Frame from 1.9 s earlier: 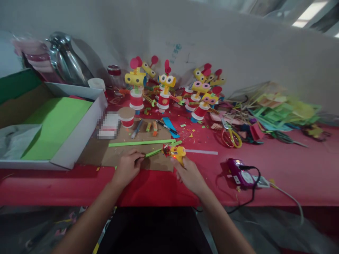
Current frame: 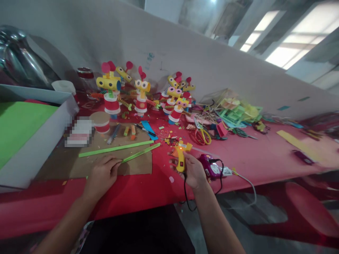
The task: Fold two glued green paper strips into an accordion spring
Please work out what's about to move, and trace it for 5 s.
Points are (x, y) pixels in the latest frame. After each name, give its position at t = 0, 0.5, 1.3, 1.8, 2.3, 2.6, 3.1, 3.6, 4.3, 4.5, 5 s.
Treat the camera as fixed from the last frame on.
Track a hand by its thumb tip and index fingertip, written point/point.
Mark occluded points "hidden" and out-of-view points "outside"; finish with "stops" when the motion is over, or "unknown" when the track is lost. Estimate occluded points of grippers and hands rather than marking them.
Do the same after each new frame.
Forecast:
yellow hot glue gun: (181, 152) (175, 156) (146, 158) (156, 152) (171, 146) (184, 145) (183, 148) stops
green paper strip: (129, 158) (130, 158) (127, 160) (128, 159) (127, 160) (127, 160) (127, 153) (148, 159) (128, 168) (119, 170) (125, 169)
left hand: (119, 163)/(123, 161) (119, 163)/(123, 162) (118, 164)/(124, 163) (118, 163)/(123, 163) (119, 163)/(123, 162) (119, 164)/(123, 162) (113, 159)/(116, 159) (122, 168)/(127, 170) (103, 170)/(109, 173) (90, 171)/(99, 171) (122, 169)/(130, 163)
right hand: (183, 152)/(173, 153) (171, 158)/(168, 164) (144, 163)/(145, 170) (155, 157)/(158, 165) (167, 149)/(171, 155) (184, 142)/(181, 150) (185, 154)/(185, 147) (134, 163)/(136, 165) (162, 159)/(163, 157) (156, 166)/(156, 164) (147, 167)/(144, 170)

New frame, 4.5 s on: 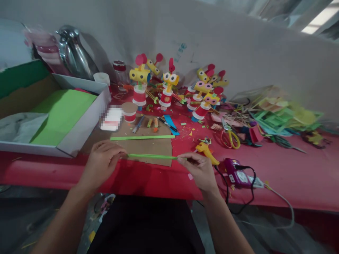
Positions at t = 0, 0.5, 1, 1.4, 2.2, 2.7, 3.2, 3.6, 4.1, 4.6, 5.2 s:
yellow hot glue gun: (204, 149) (204, 149) (204, 149) (204, 149) (204, 149) (204, 149) (204, 149) (204, 149) (204, 149) (206, 145) (215, 153)
green paper strip: (143, 156) (149, 157) (139, 157) (144, 150) (141, 150) (140, 150) (140, 156) (137, 158) (145, 149) (147, 150) (144, 148)
left hand: (120, 152)/(126, 154) (146, 156)/(154, 152) (133, 154)/(140, 156) (126, 156)/(136, 149) (144, 160)/(147, 151) (147, 151)/(151, 150) (137, 155)/(142, 158) (121, 155)/(127, 159) (134, 150)/(135, 152) (136, 151)/(142, 147) (137, 150)/(142, 147)
right hand: (178, 159)/(178, 157) (170, 159)/(167, 160) (174, 158)/(165, 158) (172, 152)/(165, 148) (165, 158)/(163, 149) (163, 151)/(160, 151) (161, 155)/(158, 158) (176, 156)/(172, 160) (209, 145)/(207, 146) (207, 153)/(206, 148) (215, 153)/(211, 154)

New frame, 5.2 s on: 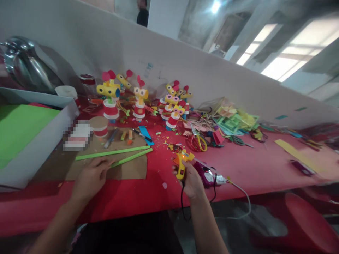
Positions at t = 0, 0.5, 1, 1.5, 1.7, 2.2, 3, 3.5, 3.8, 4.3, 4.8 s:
yellow hot glue gun: (183, 160) (165, 169) (161, 166) (148, 169) (144, 168) (141, 167) (142, 164) (145, 160) (151, 158) (161, 153) (149, 164)
left hand: (109, 167)/(115, 163) (112, 167)/(118, 165) stops
right hand: (182, 161)/(180, 162) (160, 168)/(159, 175) (164, 171)/(159, 169) (148, 171)/(146, 180) (145, 170)/(144, 179) (142, 169)/(143, 180) (141, 170)/(144, 176) (145, 166)/(148, 172) (151, 162)/(153, 169) (161, 156)/(163, 165) (150, 168)/(152, 178)

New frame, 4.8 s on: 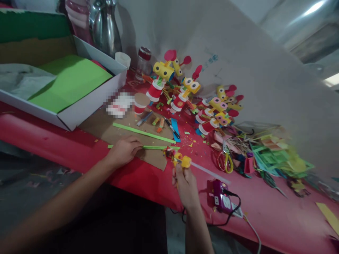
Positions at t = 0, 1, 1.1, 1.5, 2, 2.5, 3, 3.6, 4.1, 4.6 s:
yellow hot glue gun: (180, 160) (168, 154) (164, 155) (181, 156) (195, 162) (200, 163) stops
green paper strip: (144, 147) (144, 147) (143, 147) (143, 147) (149, 144) (170, 156) (153, 154) (144, 160) (132, 157) (139, 160)
left hand: (141, 146)/(142, 147) (140, 147)/(143, 149) (139, 147)/(142, 149) (141, 147)/(143, 148) (140, 146)/(143, 146) (152, 157)/(152, 160) (132, 149)/(138, 152) (145, 165)/(152, 163) (122, 149)/(129, 154) (133, 156)/(138, 158)
right hand: (178, 164)/(174, 173) (164, 158)/(162, 165) (163, 158)/(160, 166) (178, 159)/(175, 164) (191, 165)/(195, 155) (163, 156)/(163, 157) (211, 158)/(209, 156) (154, 166)/(148, 168) (185, 170)/(176, 170) (161, 168)/(151, 169)

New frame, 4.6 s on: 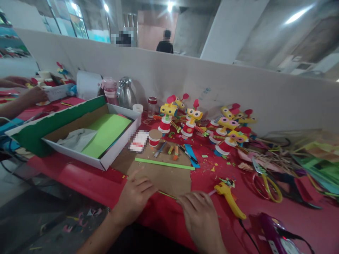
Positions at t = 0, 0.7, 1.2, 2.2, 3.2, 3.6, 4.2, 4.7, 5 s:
green paper strip: (162, 193) (147, 185) (124, 170) (143, 182) (160, 176) (163, 169) stops
green paper strip: (164, 164) (164, 164) (164, 164) (164, 164) (164, 164) (164, 164) (164, 164) (165, 169) (163, 170)
left hand: (156, 190)/(160, 191) (149, 185)/(145, 185) (131, 171)/(130, 171) unknown
right hand: (185, 201)/(175, 202) (180, 203)/(174, 208) (227, 198)/(226, 193) (174, 201)/(170, 201) (197, 183)/(196, 186) (197, 173)/(197, 164) (194, 175)/(190, 167) (194, 177)/(192, 175) (193, 177)/(191, 177)

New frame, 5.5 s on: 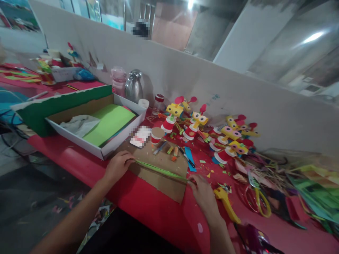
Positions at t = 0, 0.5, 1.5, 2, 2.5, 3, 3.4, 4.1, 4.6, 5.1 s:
green paper strip: (159, 171) (156, 171) (153, 179) (134, 173) (135, 169) (135, 168) (145, 167) (132, 147) (149, 141) (145, 143)
green paper strip: (159, 169) (156, 168) (163, 166) (146, 167) (148, 167) (204, 172) (206, 178) (203, 147) (206, 152) (200, 151)
left hand: (133, 159)/(136, 160) (129, 157)/(133, 159) (138, 172)/(121, 158) (161, 190)/(161, 187) (159, 182)/(160, 180) (155, 174)/(157, 176) (170, 195)/(169, 190) (166, 166)/(165, 164) (173, 165)/(171, 162) (172, 169)/(168, 164)
right hand: (190, 181)/(187, 182) (185, 182)/(183, 183) (188, 186)/(185, 187) (173, 199)/(171, 200) (169, 196)/(165, 192) (184, 188)/(182, 189) (175, 191)/(173, 196) (172, 163)/(172, 162) (176, 164)/(176, 165) (175, 164)/(175, 167)

